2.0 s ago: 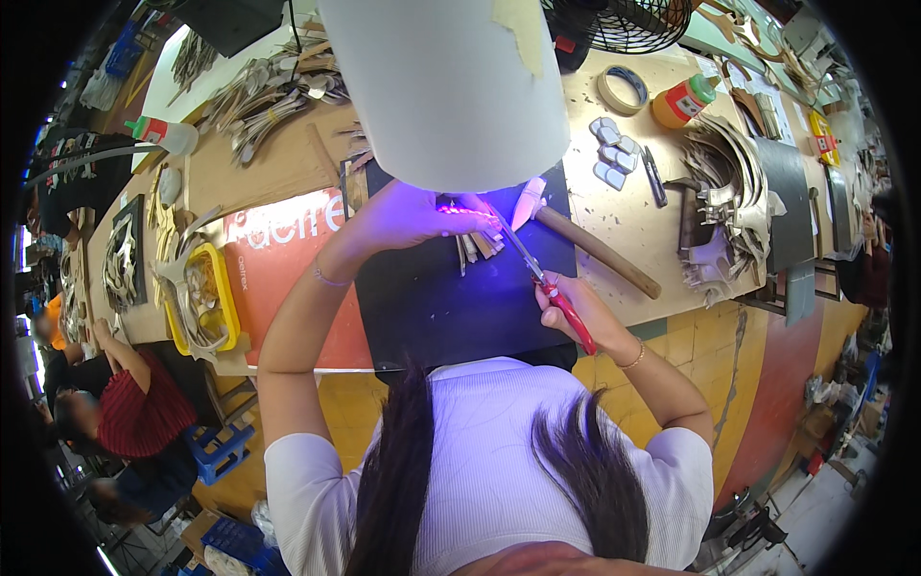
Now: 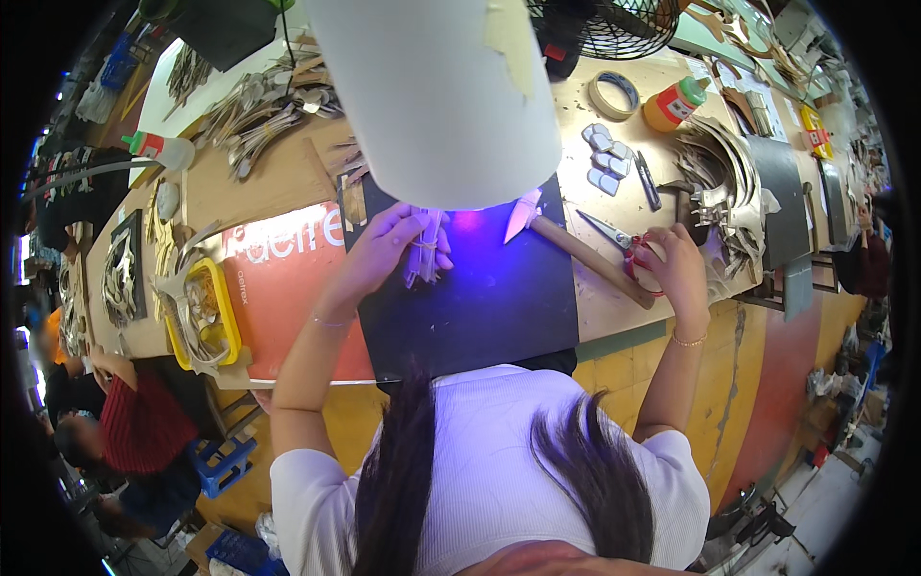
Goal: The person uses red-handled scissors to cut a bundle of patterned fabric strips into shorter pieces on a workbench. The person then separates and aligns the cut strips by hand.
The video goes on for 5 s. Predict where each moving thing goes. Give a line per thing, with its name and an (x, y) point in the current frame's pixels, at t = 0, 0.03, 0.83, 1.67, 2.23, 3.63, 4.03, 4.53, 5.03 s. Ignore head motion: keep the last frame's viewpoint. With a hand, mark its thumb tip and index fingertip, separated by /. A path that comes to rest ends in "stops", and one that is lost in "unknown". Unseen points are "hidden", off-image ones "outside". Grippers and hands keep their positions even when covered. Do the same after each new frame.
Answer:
bundle of fabric strips: (424, 245) (426, 249) (457, 246) (443, 245) (467, 241) (449, 243) (446, 243) (437, 243) (434, 246)
yellow rubber band: (424, 245) (425, 246) (463, 254) (573, 219) (634, 202) stops
left hand: (437, 223)/(449, 224) (433, 218)/(448, 223) (462, 232)/(471, 213) (451, 220)/(463, 211) (477, 255)/(482, 240) (458, 248)/(466, 237) (452, 247)/(465, 237) (443, 244)/(460, 241) (440, 247)/(454, 243)
right hand: (641, 251)/(648, 233) (636, 245)/(643, 228) (481, 261)/(481, 247) (597, 212)/(605, 211) (548, 221)/(549, 201) (478, 224)/(482, 225) (477, 223)/(478, 220) (508, 212)/(500, 207) (499, 226)/(492, 212)

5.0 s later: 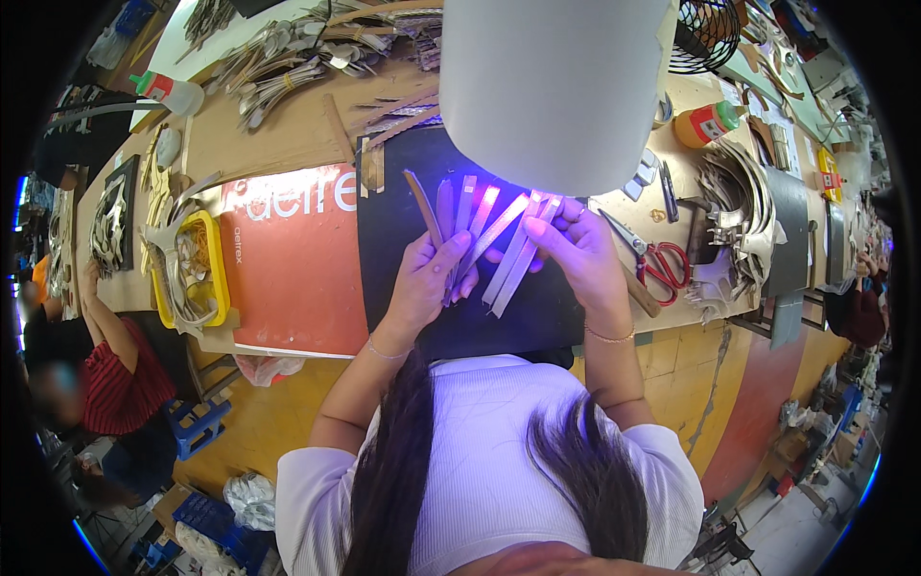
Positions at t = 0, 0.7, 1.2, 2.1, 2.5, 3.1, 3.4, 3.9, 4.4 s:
bundle of fabric strips: (455, 230) (443, 251) (440, 264) (452, 272) (455, 271) (466, 275) (467, 272) (433, 279) (430, 276)
pair of fabric strips: (518, 258) (531, 259) (534, 257) (529, 260) (500, 253) (505, 262) (511, 252) (518, 200) (527, 219)
left hand: (461, 233)/(475, 230) (434, 229)/(484, 214) (435, 258)/(496, 224) (450, 292)/(504, 264) (443, 295)/(514, 298) (456, 306)/(509, 321) (455, 312)/(502, 317) (431, 276)/(478, 284) (414, 279)/(487, 291)
right hand: (531, 220)/(521, 204) (544, 222)/(536, 211) (546, 226)/(541, 219) (528, 242)/(522, 225) (493, 222)/(487, 219) (487, 226)/(484, 229) (498, 206)/(497, 206) (527, 146)/(527, 138) (534, 164)/(530, 164)

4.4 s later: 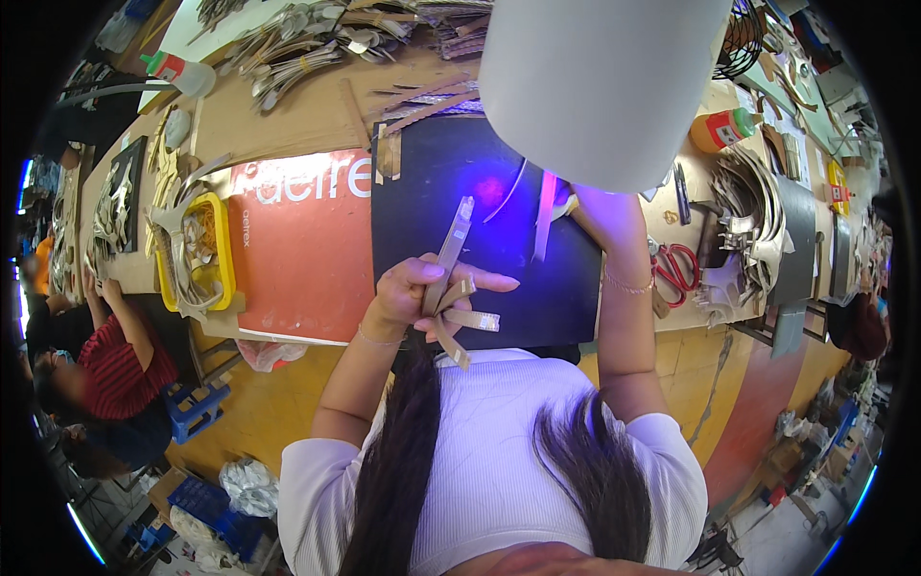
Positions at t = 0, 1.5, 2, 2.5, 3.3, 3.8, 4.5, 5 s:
bundle of fabric strips: (446, 266) (461, 258) (456, 255) (454, 248) (482, 246) (420, 217) (422, 219) (405, 216)
pair of fabric strips: hidden hidden hidden hidden hidden (504, 245) (507, 243) (507, 284)
pair of fabric strips: (507, 194) (464, 192) (470, 184) stops
pair of fabric strips: (545, 213) hidden hidden (532, 186) stops
left hand: (430, 268)/(502, 284) (444, 246)/(476, 242) (437, 242)/(474, 241) (423, 235)/(475, 235) (477, 255)/(489, 246) (430, 219)/(454, 218) (426, 220)/(453, 223) (402, 198)/(435, 202)
right hand: (555, 159)/(549, 158) (470, 156)/(484, 141) (488, 149)/(500, 125) (560, 254)/(513, 175) (495, 237)/(497, 215) (536, 207)/(536, 196) (555, 203)/(555, 194) (536, 259)/(540, 256)

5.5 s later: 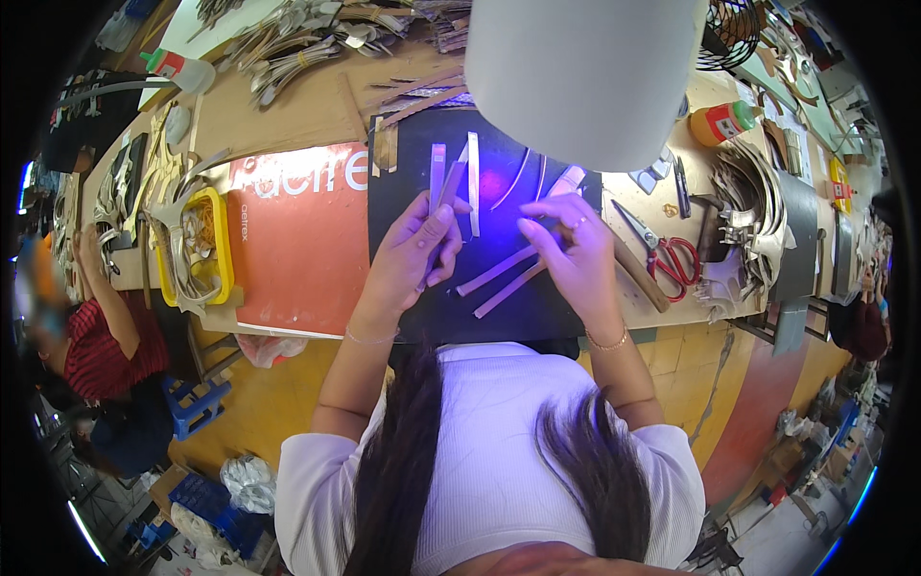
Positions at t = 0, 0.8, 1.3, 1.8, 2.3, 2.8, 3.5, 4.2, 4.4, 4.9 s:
bundle of fabric strips: (440, 202) (479, 234) (476, 230) (497, 177) (499, 156) (485, 189) (461, 205) (468, 187) (469, 183) (474, 171)
left hand: (443, 203)/(465, 210) (473, 232)/(500, 251) (468, 237)/(481, 251) (453, 199)/(459, 176) (482, 174)/(477, 132) (493, 196)/(496, 178) (500, 156)/(509, 157) (473, 113)/(473, 95) (467, 109)/(465, 93) (431, 118)/(408, 78)
right hand: (525, 226)/(529, 206) (497, 208)/(495, 167) (503, 190)/(499, 188) (567, 162)/(560, 157) (600, 161)/(597, 156) (524, 172)/(518, 169) (553, 177)/(546, 168) (524, 185)/(505, 186) (505, 182)/(497, 182) (526, 190)/(522, 203)

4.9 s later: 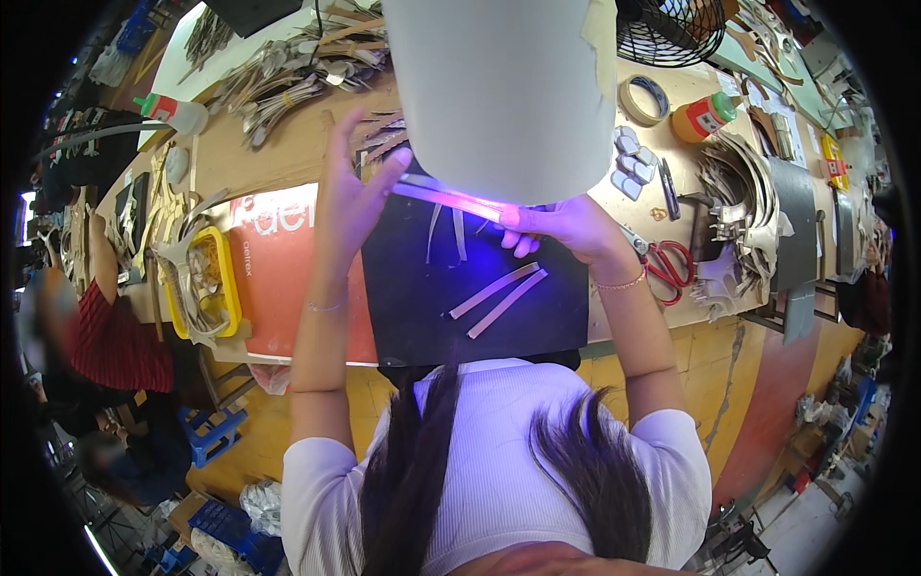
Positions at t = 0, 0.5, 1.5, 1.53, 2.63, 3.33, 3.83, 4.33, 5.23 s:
bundle of fabric strips: (453, 199) (470, 213) (434, 243) (434, 242) (438, 209) (447, 209) (453, 231) (456, 227) (466, 236)
pair of fabric strips: (499, 295) (499, 295) hidden hidden (500, 220) (499, 235) (499, 243) (494, 269) (494, 263)
left hand: (407, 152)/(384, 115) (471, 227)/(461, 230) (460, 210)/(468, 209) (461, 210)/(468, 208) (470, 187)/(470, 195) (497, 229)/(492, 222) (497, 254)/(497, 235) (506, 269)/(507, 252) (496, 278)/(481, 272)
right hand: (504, 213)/(503, 224) (514, 235)/(517, 234) (608, 208)/(619, 202) (614, 202)/(626, 197) (511, 252)/(522, 252) (530, 209)/(528, 190) (517, 228)/(514, 202) (517, 209)/(503, 205) (519, 195)/(511, 192)

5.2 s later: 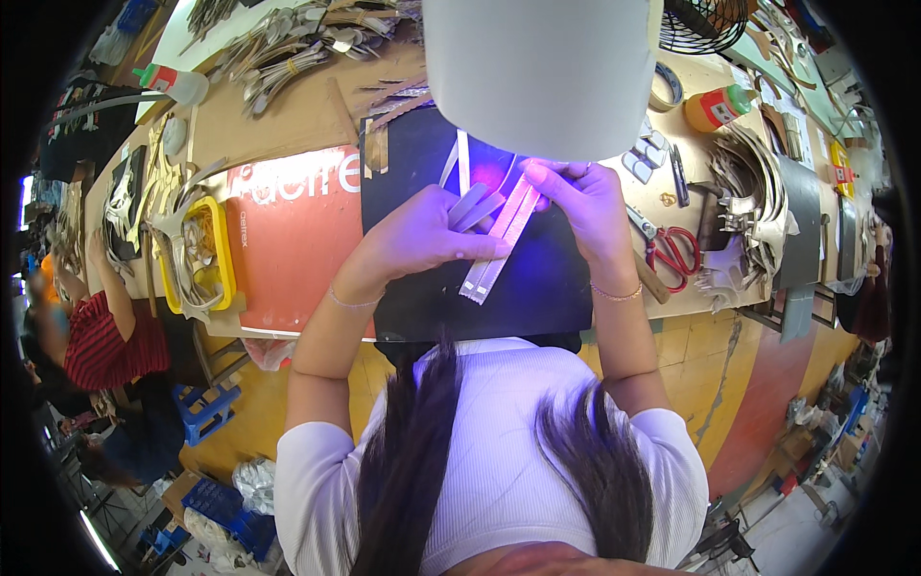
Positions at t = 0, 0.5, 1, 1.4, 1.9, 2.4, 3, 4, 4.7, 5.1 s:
bundle of fabric strips: (473, 207) (475, 205) (479, 202) (480, 201) (448, 239) (441, 140) hidden (416, 120) (440, 176) (449, 197)
pair of fabric strips: (504, 235) (500, 238) (502, 234) (501, 234) (471, 269) (472, 265) (480, 277) stops
pair of fabric strips: (456, 161) (456, 161) (456, 161) (456, 161) (456, 161) (456, 161) (469, 190) (416, 118) (440, 175) (449, 196)
left hand: (504, 252)/(487, 245) (506, 250)/(490, 242) (510, 245)/(489, 241) (512, 244)/(487, 241) (454, 267)/(444, 265) (468, 152)/(443, 144) (468, 140)/(466, 135) (441, 93)/(440, 102) (442, 166)/(435, 154) (478, 185)/(469, 187)
right hand: (532, 168)/(522, 165) (533, 169)/(524, 166) (536, 167)/(527, 164) (535, 165)/(527, 164) (509, 244)/(509, 246) (512, 249)/(519, 240) (513, 193)/(523, 179) (486, 182)/(480, 176) (502, 152)/(493, 149) (509, 180)/(503, 167)

